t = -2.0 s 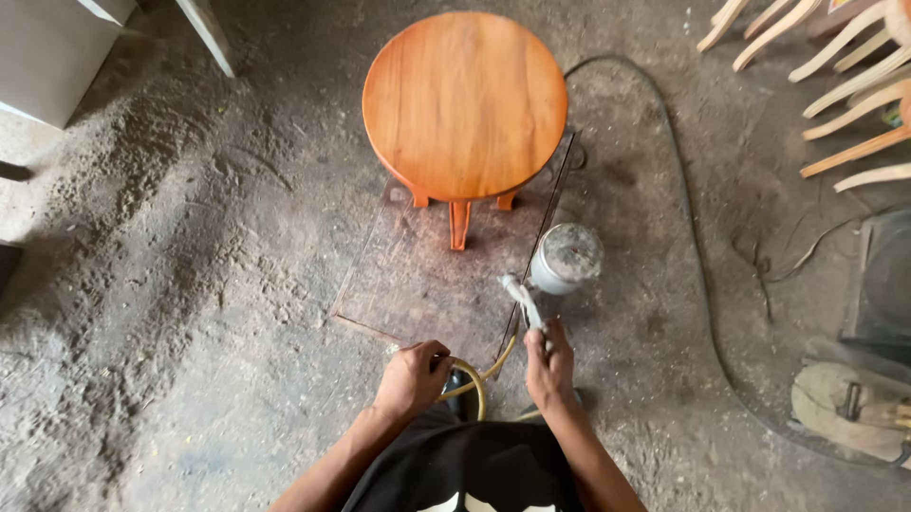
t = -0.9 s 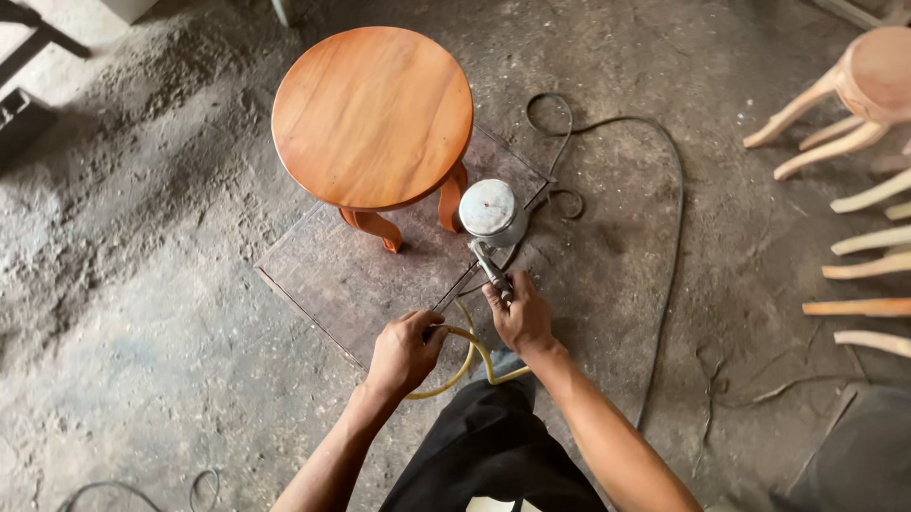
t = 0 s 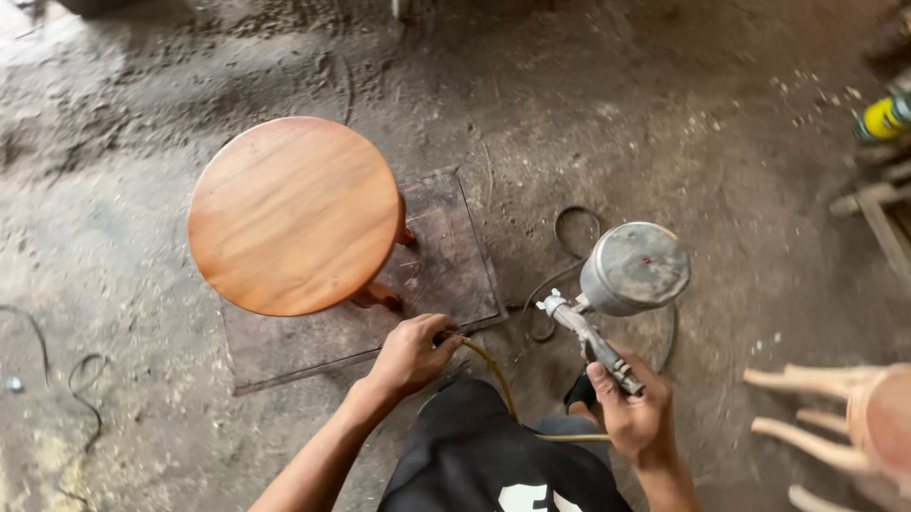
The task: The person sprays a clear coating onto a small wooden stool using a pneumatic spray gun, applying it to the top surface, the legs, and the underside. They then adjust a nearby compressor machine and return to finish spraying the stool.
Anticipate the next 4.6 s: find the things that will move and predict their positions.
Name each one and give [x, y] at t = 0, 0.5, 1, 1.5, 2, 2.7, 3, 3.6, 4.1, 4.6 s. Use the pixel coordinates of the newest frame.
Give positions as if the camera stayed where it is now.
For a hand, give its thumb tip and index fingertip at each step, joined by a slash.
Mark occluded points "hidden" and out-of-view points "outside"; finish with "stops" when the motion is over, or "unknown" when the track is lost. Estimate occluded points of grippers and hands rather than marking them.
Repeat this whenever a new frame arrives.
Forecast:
metal spray gun with paint cup: [598, 306] [599, 199] [544, 132] [493, 62] [363, 105] [290, 210] [270, 232] [266, 249] [236, 196] [256, 168]
yellow air hose: [495, 370] [541, 294] [530, 225] [498, 184] [448, 173] [379, 161] [347, 157] [325, 160] [369, 160] [317, 130]
left hand: [459, 341]/[456, 328] [493, 288]/[482, 279] [483, 230]/[472, 228] [465, 196]/[449, 202] [453, 191]/[446, 207] [382, 170]/[384, 177] [352, 162]/[358, 166] [332, 162]/[337, 165] [317, 125]/[323, 138] [265, 93]/[231, 86]
right hand: [596, 364]/[598, 345] [619, 244]/[612, 237] [577, 170]/[567, 152] [530, 84]/[516, 85] [407, 97]/[394, 109] [321, 191]/[320, 205] [297, 207]/[294, 222] [286, 223]/[280, 234] [278, 173]/[272, 190] [274, 129]/[262, 145]

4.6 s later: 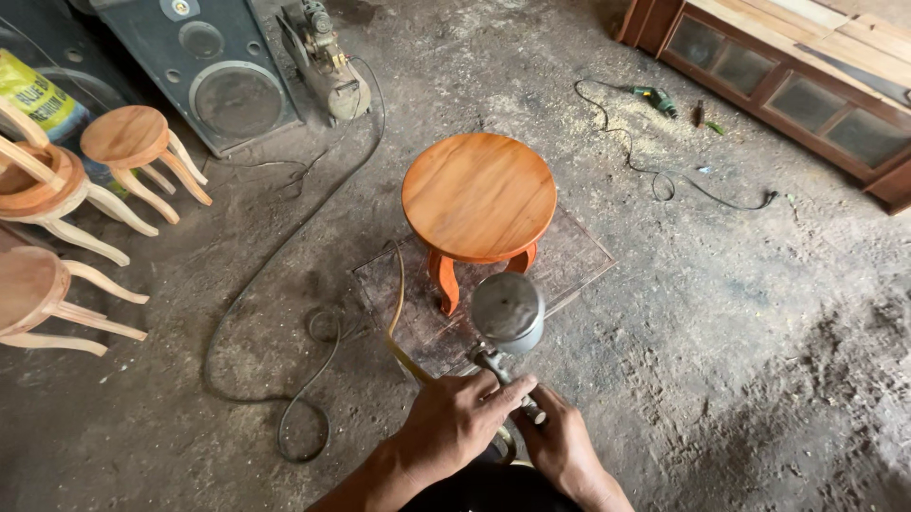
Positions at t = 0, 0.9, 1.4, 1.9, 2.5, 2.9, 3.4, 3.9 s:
metal spray gun with paint cup: [501, 344] [548, 278] [671, 147] [641, 220] [639, 204] [660, 145] [626, 215] [596, 229]
yellow air hose: [400, 353] [437, 313] [565, 341] [575, 341] [575, 343] [578, 334] [577, 347] [435, 365]
left hand: [505, 406]/[526, 374] [564, 361]/[544, 318] [550, 348]/[549, 329] [546, 334]/[543, 327] [544, 337]/[540, 330] [542, 336]/[539, 328] [547, 340]/[543, 330] [594, 353]/[590, 328]
right hand: [517, 410]/[517, 381] [577, 333]/[571, 307] [679, 187]/[679, 209] [667, 260]/[669, 278] [663, 241]/[666, 263] [665, 184]/[675, 206] [648, 254]/[657, 276] [621, 269]/[586, 286]

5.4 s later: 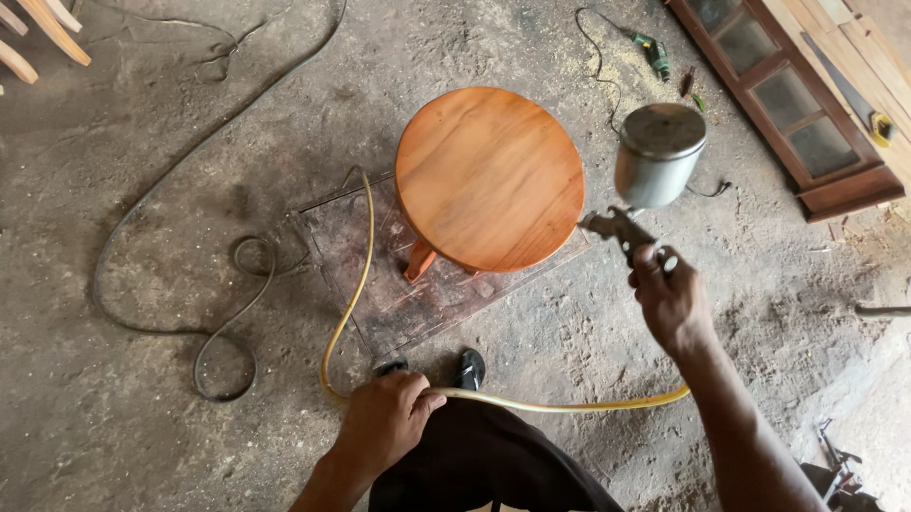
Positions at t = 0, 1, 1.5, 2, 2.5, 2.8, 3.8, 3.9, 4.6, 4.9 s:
metal spray gun with paint cup: [641, 202] [617, 180] [669, 268] [482, 438] [643, 436] [690, 389] [891, 192] [904, 171] [732, 22] outside
yellow air hose: [491, 400] [493, 392] [459, 439] [275, 438] outside outside [585, 386] [580, 379] [685, 187] [661, 139]
left hand: [443, 398]/[419, 403] [459, 394]/[444, 391] [388, 409]/[376, 414] outside outside outside [553, 415]/[534, 406] [639, 344]/[612, 329] [743, 101]/[745, 103] [672, 39]/[667, 47]
right hand: [653, 248]/[637, 266] [624, 223]/[621, 245] [652, 340]/[634, 333] [540, 509]/[510, 469] [687, 502]/[655, 474] [730, 462]/[711, 440] [899, 244]/[877, 227] [907, 207]/[885, 193] [761, 67]/[741, 77] outside/[660, 9]

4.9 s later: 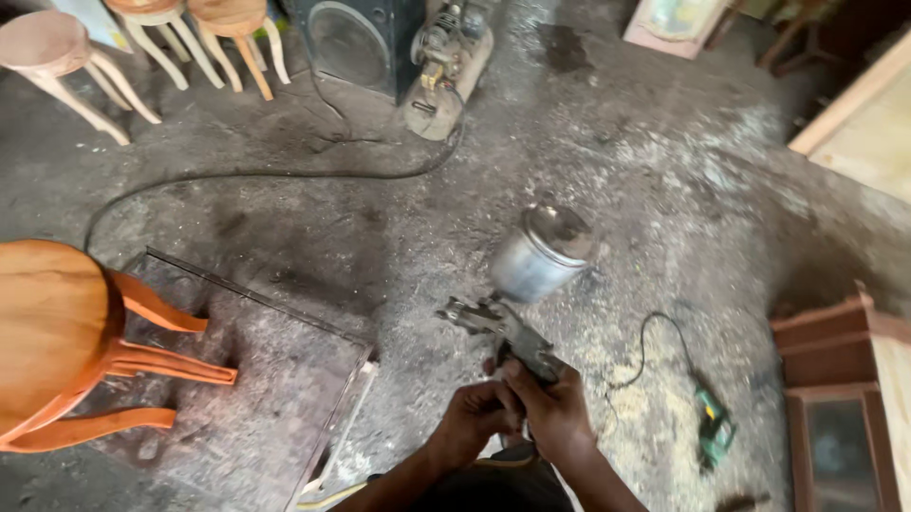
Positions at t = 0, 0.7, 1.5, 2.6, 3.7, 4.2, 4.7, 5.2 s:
metal spray gun with paint cup: [515, 296] [395, 192] [370, 164] [432, 214] [435, 217] [451, 223] [462, 251] [436, 236]
yellow air hose: [335, 498] [395, 346] [496, 416] [493, 256] [477, 231] [486, 248] [480, 249] [475, 251]
left hand: [517, 415]/[512, 419] [447, 258]/[438, 248] [488, 484]/[505, 496] [454, 218]/[450, 224] [453, 215]/[445, 224] [472, 226]/[462, 232] [485, 257]/[475, 263] [457, 237]/[446, 247]
right hand: [511, 368]/[495, 368] [415, 230]/[414, 228] [416, 184]/[408, 197] [472, 199]/[464, 187] [441, 130]/[445, 117] [482, 227]/[478, 206] [514, 236]/[508, 232] [460, 128]/[452, 136]

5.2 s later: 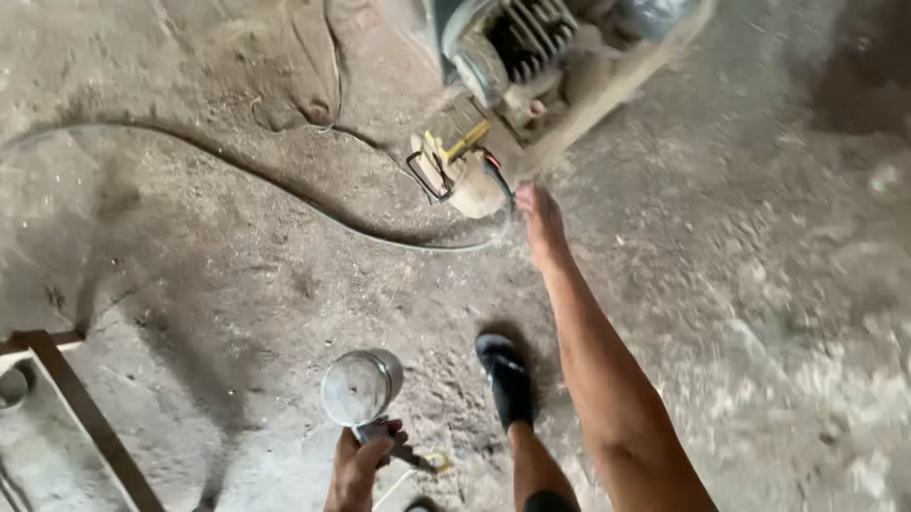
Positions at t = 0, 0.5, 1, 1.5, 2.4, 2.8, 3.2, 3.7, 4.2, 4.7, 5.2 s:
metal spray gun with paint cup: [364, 407] [364, 397] [371, 388] [372, 390] [366, 390] [371, 390] [373, 384] [391, 379] [383, 379] [382, 372] [386, 422]
yellow air hose: [399, 482] [429, 423] [428, 427] [426, 420] [423, 417] [426, 421] [426, 419] [300, 490] [289, 490] [399, 449] outside
left hand: [381, 447]/[378, 422] [382, 423]/[380, 398] [385, 417]/[382, 392] [384, 418]/[388, 394] [380, 417]/[381, 388] [383, 418]/[390, 390] [387, 413]/[393, 386] [398, 410]/[401, 379] [396, 408]/[396, 378] [396, 414]/[396, 383] [411, 481]/[415, 444]
right hand: [535, 188]/[519, 187] [493, 168]/[484, 179] [479, 189]/[480, 186] [484, 186]/[486, 188] [498, 171]/[485, 185] [498, 170]/[486, 188] [495, 180]/[489, 185] [478, 183]/[484, 176] [484, 179]/[487, 182] [458, 323]/[458, 314] outside/[414, 458]

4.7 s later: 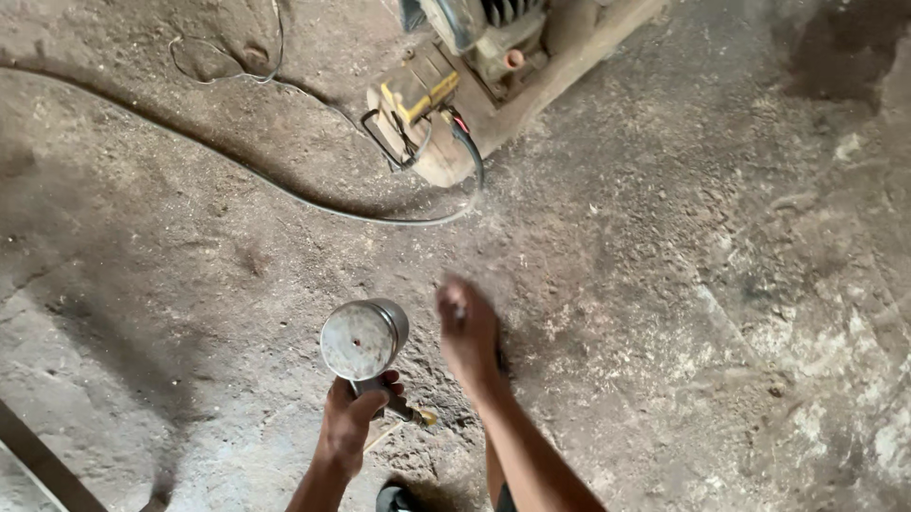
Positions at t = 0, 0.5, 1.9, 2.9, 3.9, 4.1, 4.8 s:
metal spray gun with paint cup: [364, 356] [374, 409] outside hidden hidden hidden hidden
yellow air hose: [387, 434] outside hidden outside outside outside outside
left hand: [383, 398]/[379, 365] [405, 467]/[405, 428] outside outside outside outside unknown
right hand: [443, 300]/[443, 291] [407, 509]/[407, 443] outside unknown

